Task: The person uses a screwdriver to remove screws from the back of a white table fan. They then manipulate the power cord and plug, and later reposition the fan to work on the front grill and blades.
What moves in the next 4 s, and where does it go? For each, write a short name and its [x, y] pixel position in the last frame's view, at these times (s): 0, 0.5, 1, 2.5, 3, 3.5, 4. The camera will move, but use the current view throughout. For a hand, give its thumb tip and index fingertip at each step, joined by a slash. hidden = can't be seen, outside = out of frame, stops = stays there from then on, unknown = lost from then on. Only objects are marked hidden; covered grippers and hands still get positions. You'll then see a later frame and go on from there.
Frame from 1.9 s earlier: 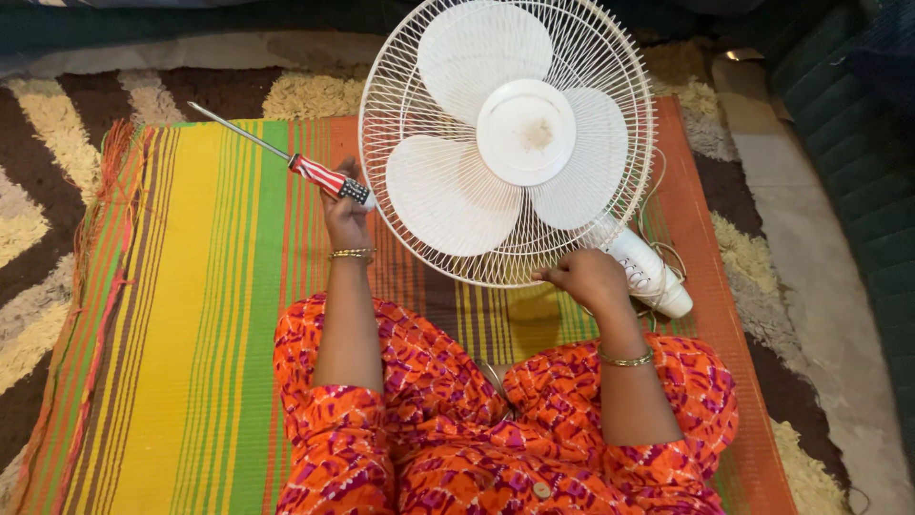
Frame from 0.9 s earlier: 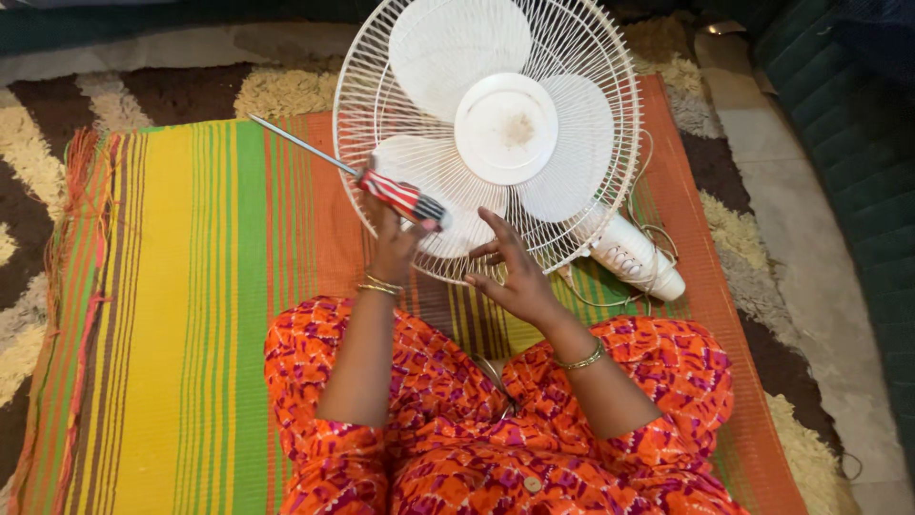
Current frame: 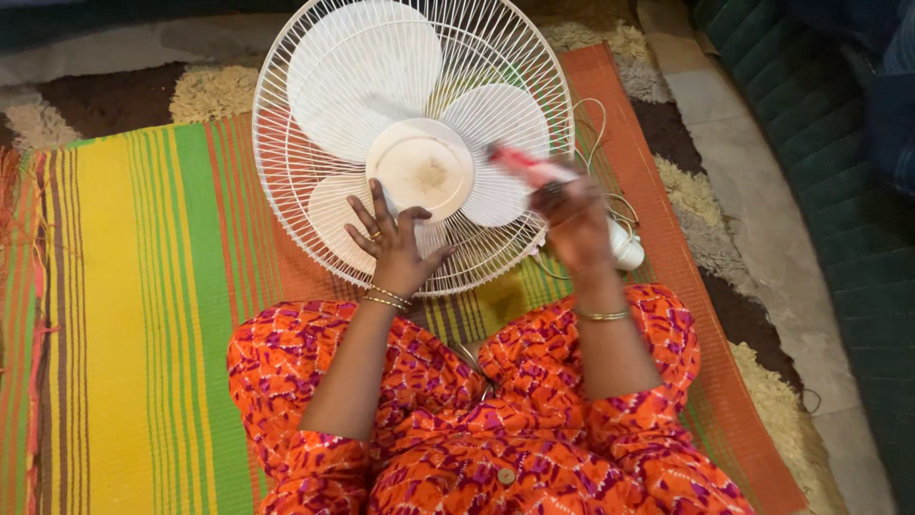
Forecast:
white table fan: [422, 167] [421, 174] [427, 185] [414, 212] [407, 196] [412, 196] [434, 181]
screwdriver with stars-and-stripes handle: [495, 153] [661, 151] [629, 182] [618, 215] [617, 204] [606, 184] [594, 182]
left hand: [453, 251]/[425, 217] [454, 253]/[424, 221] [460, 261]/[430, 234] [488, 293]/[494, 239] [466, 244]/[385, 209] [326, 262]/[317, 283] [333, 256]/[327, 264]
right hand: [587, 180]/[556, 161] [716, 188]/[682, 185] [669, 193]/[641, 200] [577, 227]/[575, 220] [576, 229]/[572, 218] [572, 232]/[565, 207] [566, 216]/[564, 201]

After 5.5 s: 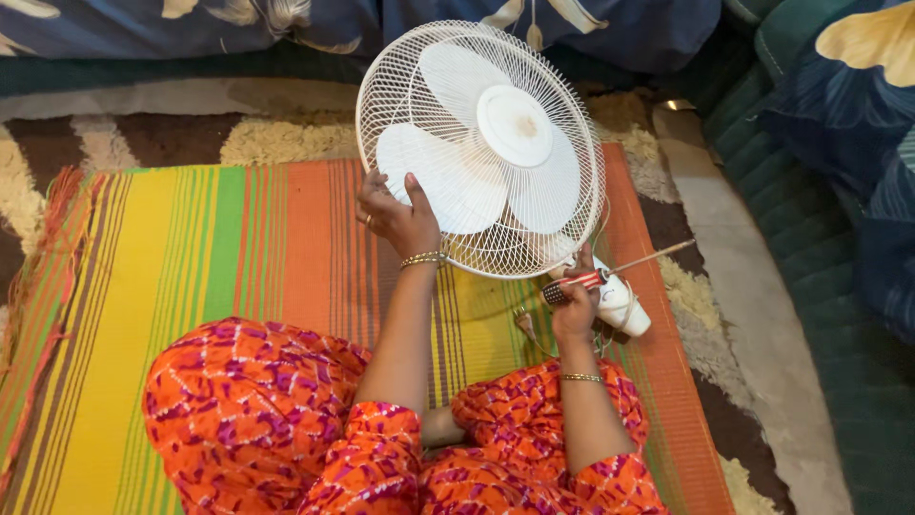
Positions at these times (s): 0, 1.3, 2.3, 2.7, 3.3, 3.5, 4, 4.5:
white table fan: [500, 147] [521, 145] [520, 138] [518, 137] [526, 138] [528, 137] [522, 141] [524, 145]
screwdriver with stars-and-stripes handle: [603, 275] [590, 287] [588, 280] [584, 279] [598, 275] [593, 281] [593, 281] [584, 271]
left hand: [414, 182]/[377, 176] [492, 220]/[430, 211] [481, 219]/[420, 179] [484, 221]/[423, 177] [495, 230]/[436, 186] [492, 228]/[436, 183] [490, 229]/[433, 185] [486, 239]/[430, 190]
right hand: [566, 289]/[576, 266] [578, 298]/[578, 289] [583, 293]/[571, 279] [575, 294]/[568, 282] [599, 286]/[586, 279] [584, 293]/[582, 288] [601, 290]/[581, 284] [567, 289]/[578, 271]

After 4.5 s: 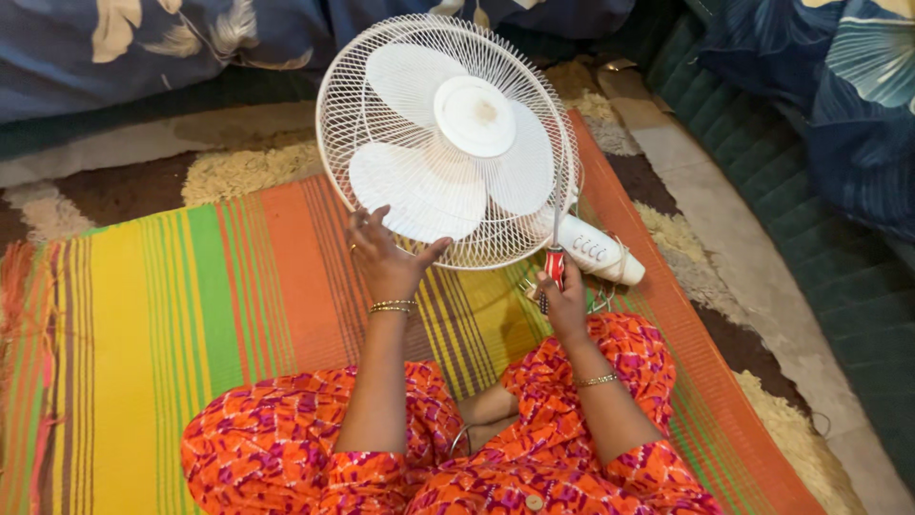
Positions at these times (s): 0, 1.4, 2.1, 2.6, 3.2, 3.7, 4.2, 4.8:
white table fan: [463, 142] [453, 152] [459, 145] [454, 159] [455, 147] [451, 158] [444, 162] [444, 160]
screwdriver with stars-and-stripes handle: [555, 252] [536, 266] [561, 255] [590, 218] [579, 217] [599, 221] [583, 235] [584, 231]
left hand: [449, 245]/[379, 209] [483, 282]/[461, 309] [439, 261]/[427, 291] [430, 270]/[406, 306] [466, 210]/[452, 187] [464, 221]/[436, 181] [457, 229]/[430, 191] [456, 228]/[428, 190]
right hand: [543, 274]/[550, 253] [537, 291]/[533, 262] [556, 273]/[552, 251] [574, 236]/[587, 215] [571, 235]/[575, 213] [607, 227]/[594, 224] [588, 237]/[580, 232] [575, 247]/[595, 227]

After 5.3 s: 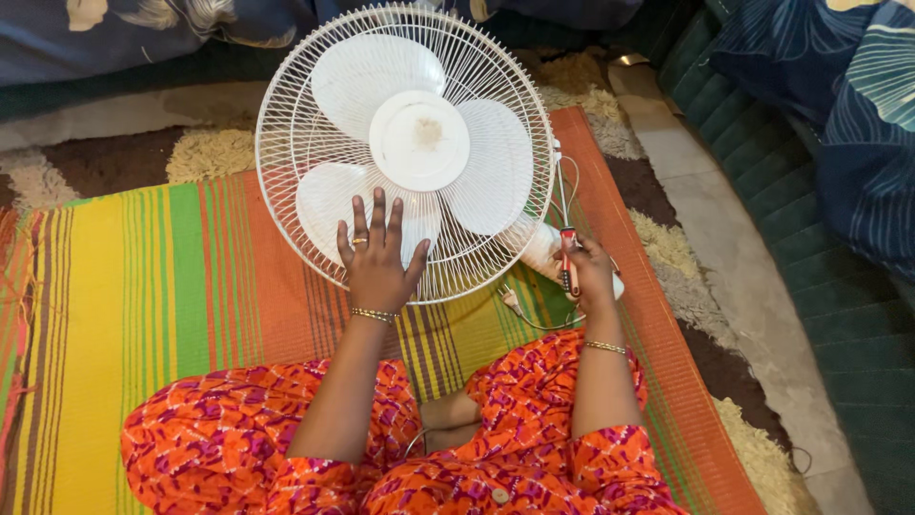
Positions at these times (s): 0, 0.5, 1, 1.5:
white table fan: [415, 154] [407, 158] [404, 166] [404, 179]
screwdriver with stars-and-stripes handle: [568, 233] [575, 234] [567, 241] [605, 272]
left hand: [425, 242]/[396, 199] [412, 245]/[383, 202] [409, 249]/[381, 206] [419, 273]/[415, 232]
right hand: [568, 241]/[563, 239] [564, 247]/[582, 236] [555, 256]/[575, 238] [591, 284]/[610, 275]

